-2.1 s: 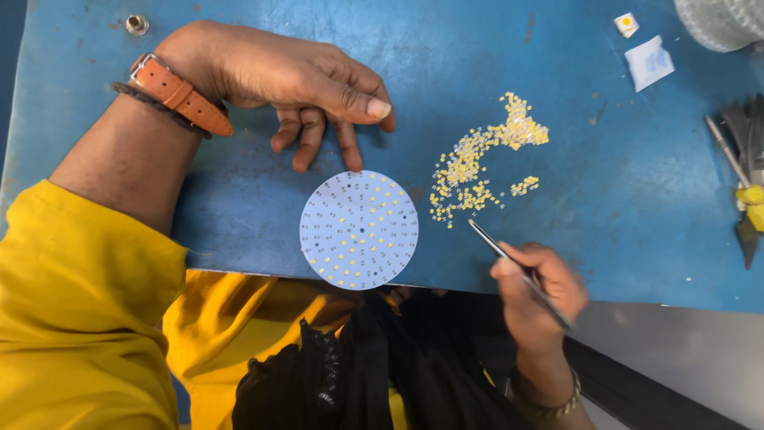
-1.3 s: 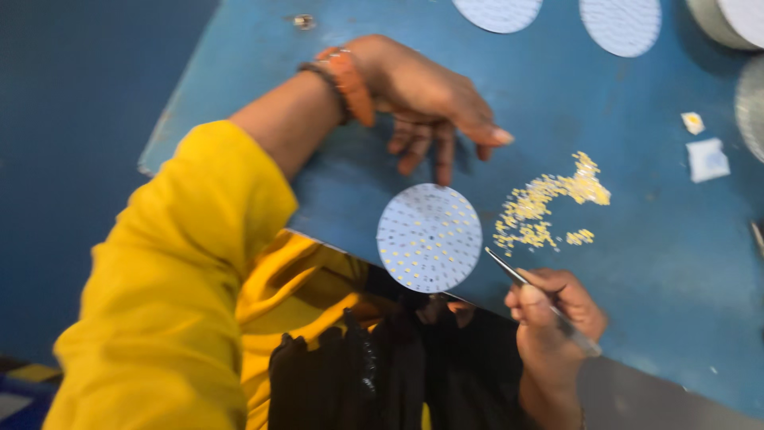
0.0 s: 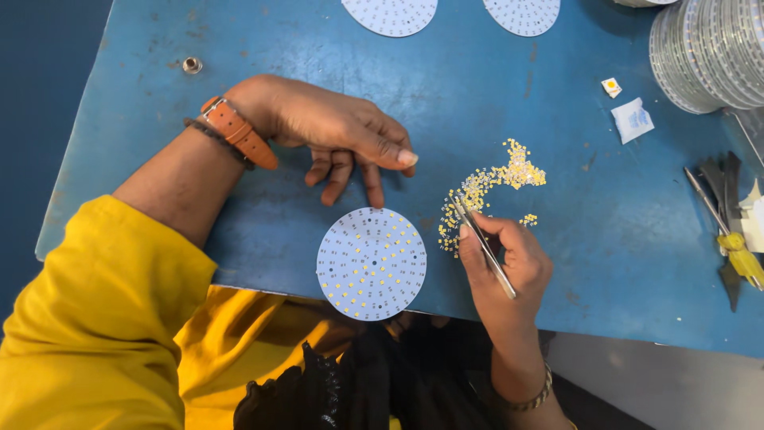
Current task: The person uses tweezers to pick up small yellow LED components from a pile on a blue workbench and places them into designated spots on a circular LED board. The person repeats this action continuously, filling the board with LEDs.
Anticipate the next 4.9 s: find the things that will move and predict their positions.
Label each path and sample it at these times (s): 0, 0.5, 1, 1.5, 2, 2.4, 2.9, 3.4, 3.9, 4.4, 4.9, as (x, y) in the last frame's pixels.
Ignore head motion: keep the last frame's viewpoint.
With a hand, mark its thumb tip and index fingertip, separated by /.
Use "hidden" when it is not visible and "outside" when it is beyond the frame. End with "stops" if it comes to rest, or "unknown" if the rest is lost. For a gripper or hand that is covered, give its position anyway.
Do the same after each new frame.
metal tweezers: (486, 248) (486, 248) (484, 248) (482, 244) (481, 238) (437, 282) (391, 274) (494, 255) (493, 251) (417, 271) (417, 280)
right hand: (464, 229)/(478, 218) (463, 227)/(476, 216) (459, 227)/(474, 216) (459, 224)/(473, 213) (460, 221)/(471, 210) (415, 263)/(423, 252) (365, 262)/(376, 248) (468, 233)/(478, 224) (472, 230)/(482, 221) (397, 259)/(404, 245) (392, 269)/(401, 253)

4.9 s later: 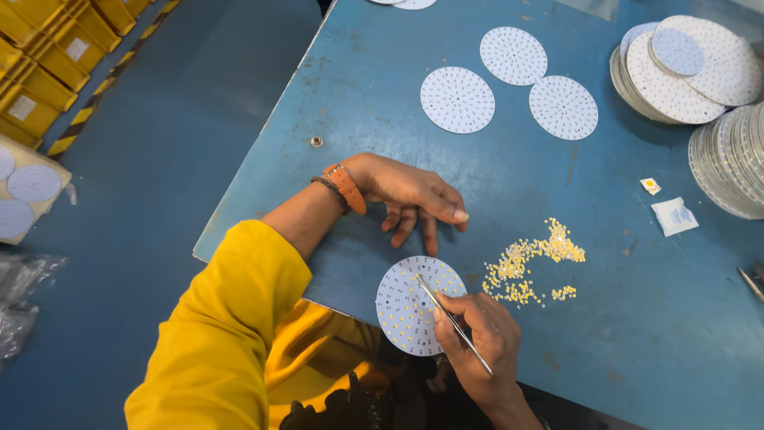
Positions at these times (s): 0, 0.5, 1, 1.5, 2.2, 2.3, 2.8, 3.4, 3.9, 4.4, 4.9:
metal tweezers: (455, 325) (464, 341) (461, 343) (461, 342) (460, 340) (459, 338) (459, 342) (468, 342) (465, 344) stops
tiny yellow LED chip: (417, 275) (426, 290) (423, 292) (422, 291) (422, 289) (421, 287) (421, 290) (431, 287) (427, 289) stops
left hand: (461, 218)/(456, 231) (355, 30)/(411, 27) (347, 33)/(394, 36) (335, 32)/(390, 25) (355, 37)/(384, 32) (355, 37)/(384, 32) (366, 47)/(390, 39) (364, 52)/(389, 45) (362, 46)/(399, 50) (363, 48)/(407, 63) (414, 100)/(398, 42)
right hand: (434, 312)/(444, 299) (445, 326)/(454, 314) (441, 331)/(451, 321) (441, 330)/(453, 319) (440, 327)/(452, 318) (440, 328)/(452, 317) (440, 330)/(451, 317) (449, 327)/(458, 317) (446, 328)/(456, 319) (442, 332)/(452, 320) (442, 334)/(452, 322)

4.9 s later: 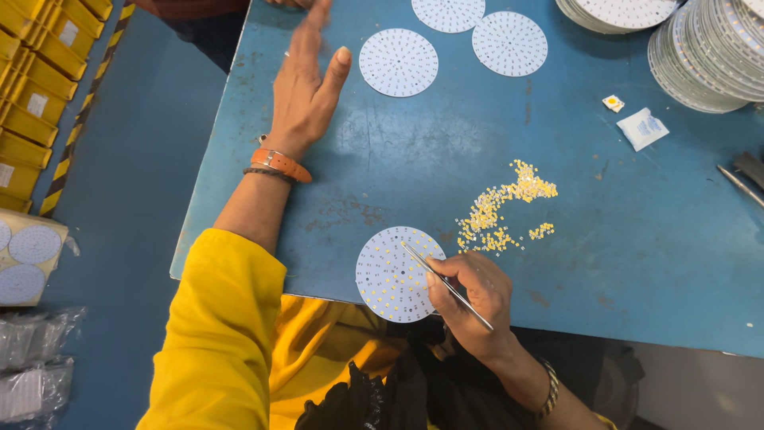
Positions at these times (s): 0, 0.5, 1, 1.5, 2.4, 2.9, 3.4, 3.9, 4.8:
metal tweezers: (448, 285) (448, 286) (445, 287) (456, 292) (456, 293) stops
tiny yellow LED chip: (402, 242) (403, 243) (400, 245) (409, 248) (412, 248) (416, 249) stops
left hand: (347, 58)/(321, 6) (367, 96)/(336, 57) unknown
right hand: (425, 277)/(435, 264) (425, 276)/(433, 263) (424, 277)/(432, 265) (433, 281)/(440, 269) (433, 283)/(442, 270) (440, 283)/(448, 272) stops

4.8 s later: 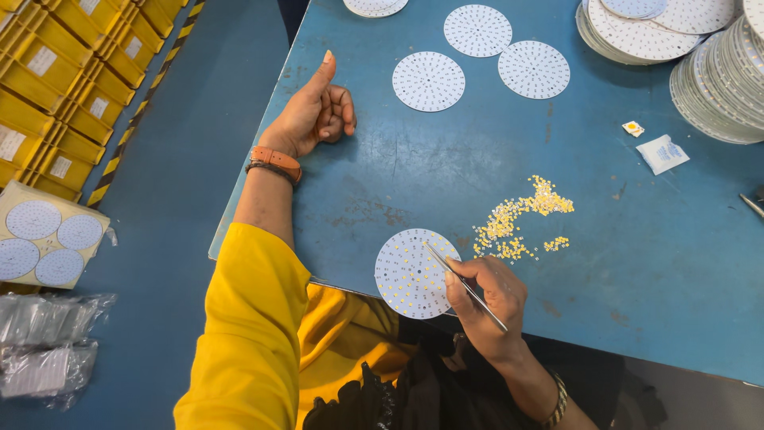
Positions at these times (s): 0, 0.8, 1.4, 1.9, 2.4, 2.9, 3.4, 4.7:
metal tweezers: (467, 288) (470, 286) (469, 287) (471, 286) (456, 267) (468, 247) (476, 270) (559, 302)
round white board with yellow LEDs: (419, 274) (419, 274) (419, 274) (419, 274) (419, 274) (419, 274) (419, 274) (421, 219)
tiny yellow LED chip: (426, 244) (429, 241) (428, 243) (429, 243) (418, 223) (439, 198) (437, 223) (510, 261)
left hand: (330, 44)/(348, 119) (333, 42)/(353, 114) (332, 45)/(353, 114) (338, 44)/(358, 113) (335, 37)/(350, 100) (337, 30)/(347, 90) (251, 280)/(285, 297) (396, 265)/(404, 266)
right hand: (446, 275)/(455, 266) (447, 276)/(457, 264) (448, 277)/(456, 265) (450, 276)/(457, 264) (439, 254)/(446, 244) (453, 234)/(462, 224) (461, 259)/(464, 248) (543, 290)/(540, 282)

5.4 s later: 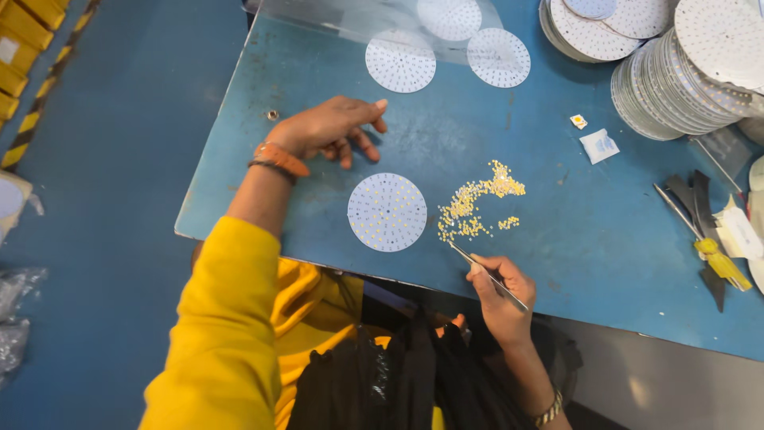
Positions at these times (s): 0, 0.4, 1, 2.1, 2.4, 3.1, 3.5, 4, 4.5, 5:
metal tweezers: (488, 276) (492, 278) (498, 282) (493, 277) (482, 271) (441, 276) (464, 280) (510, 247) (499, 227) (538, 226)
tiny yellow LED chip: (450, 244) (453, 246) (461, 249) (454, 245) (444, 235) (404, 246) hidden hidden hidden hidden
left hand: (383, 102)/(380, 131) (335, 163)/(348, 167) (318, 168)/(331, 160) (396, 89)/(404, 104) (381, 109)/(400, 135) (401, 123)/(418, 155) (402, 122)/(419, 158) (398, 124)/(416, 156) (406, 124)/(420, 155) (405, 120)/(424, 152)
right hand: (475, 266)/(473, 259) (478, 268)/(476, 262) (482, 269)/(480, 263) (479, 266)/(477, 260) (470, 261)/(471, 254) (423, 271)/(429, 263) (445, 269)/(449, 260) (491, 238)/(496, 233) (484, 218)/(491, 210) (551, 228)/(538, 231)

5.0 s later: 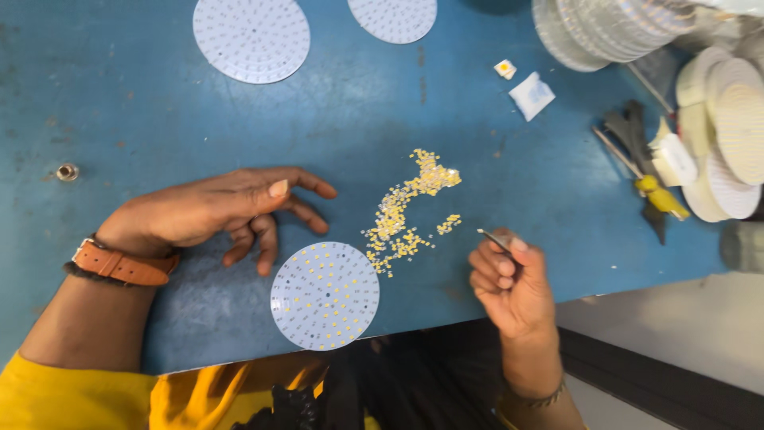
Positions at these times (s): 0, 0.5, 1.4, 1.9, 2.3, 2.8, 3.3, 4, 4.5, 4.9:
metal tweezers: (499, 242) (478, 296) (445, 301) (439, 301) (439, 301) (433, 319) (455, 305) (447, 309) (449, 308) (493, 263)
tiny yellow LED chip: (480, 231) (418, 283) hidden hidden hidden hidden hidden hidden hidden hidden
tiny yellow LED chip: hidden hidden hidden hidden hidden (381, 285) (381, 285) (381, 285) (383, 288) (469, 254)
left hand: (286, 181)/(335, 190) (297, 194)/(338, 200) (286, 204)/(337, 207) (285, 209)/(337, 208) (286, 211)/(335, 208) (287, 211)/(335, 206) (289, 208)/(335, 209) (290, 211)/(334, 209) (289, 211)/(334, 208) (292, 206)/(342, 207)
right hand: (515, 243)/(500, 250) (466, 291)/(457, 290) (419, 304)/(423, 286) (416, 299)/(422, 283) (418, 297)/(424, 281) (409, 324)/(409, 306) (428, 306)/(433, 289) (423, 307)/(428, 291) (427, 305)/(432, 292) (507, 261)/(496, 271)

